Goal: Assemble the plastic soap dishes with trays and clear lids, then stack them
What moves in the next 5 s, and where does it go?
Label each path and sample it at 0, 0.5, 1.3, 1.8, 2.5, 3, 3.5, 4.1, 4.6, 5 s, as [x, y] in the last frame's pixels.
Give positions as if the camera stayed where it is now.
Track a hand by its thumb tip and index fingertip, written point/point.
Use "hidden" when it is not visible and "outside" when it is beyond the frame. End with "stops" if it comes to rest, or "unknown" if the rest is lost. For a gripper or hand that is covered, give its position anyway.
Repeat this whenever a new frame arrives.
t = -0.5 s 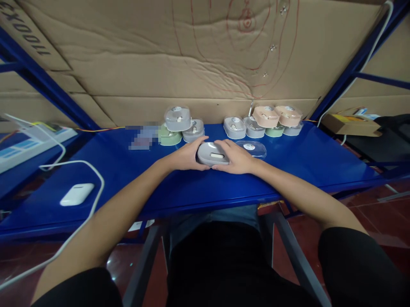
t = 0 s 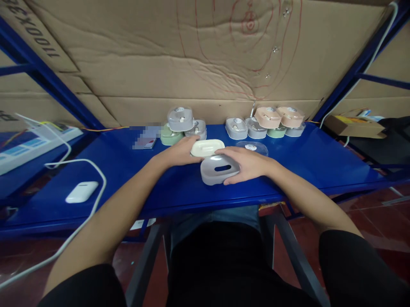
gray slotted soap dish: [220, 170] [224, 169] [222, 170] [221, 170] [224, 155] [222, 157] [225, 158] [243, 112] [244, 117] [246, 119]
cream soap dish tray: [208, 148] [207, 149] [206, 148] [207, 148] [225, 168] hidden hidden hidden hidden hidden
clear lid with sticker: [252, 149] [248, 147] [221, 162] [221, 163] [226, 147] [223, 152] [225, 153] [244, 107] [244, 112] [247, 113]
gray soap dish with tray: [180, 120] [180, 120] [180, 120] [180, 120] [180, 120] [180, 120] [180, 120] [182, 121] [181, 119] [205, 137]
clear lid with sticker: [180, 114] [180, 114] [180, 114] [180, 114] [180, 114] [180, 114] [180, 114] [182, 114] [181, 113] [206, 131]
left hand: [205, 160]/[203, 140] [203, 161]/[202, 141] [204, 161]/[203, 144] [203, 161]/[203, 143] [221, 172]/[219, 140] [221, 170]/[219, 144] [218, 169]/[220, 145] [192, 137]/[184, 117] [195, 126]/[175, 112] [205, 149]/[197, 123]
right hand: [224, 186]/[213, 154] [244, 162]/[242, 142] [217, 179]/[213, 153] [217, 182]/[213, 156] [223, 167]/[221, 136] [220, 173]/[218, 142] [231, 174]/[221, 144] [238, 119]/[252, 105] [232, 124]/[239, 118] [217, 148]/[219, 124]

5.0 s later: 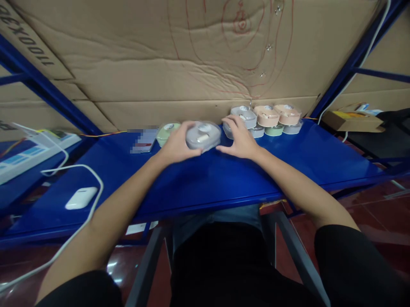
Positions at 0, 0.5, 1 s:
gray soap dish with tray: [203, 138] [217, 156] [207, 155]
clear lid with sticker: [203, 132] [218, 151] [238, 147]
left hand: [203, 150]/[195, 124] [216, 172]/[214, 140] [201, 169]/[205, 143]
right hand: [215, 149]/[217, 124] [219, 170]/[214, 143] [236, 160]/[239, 145]

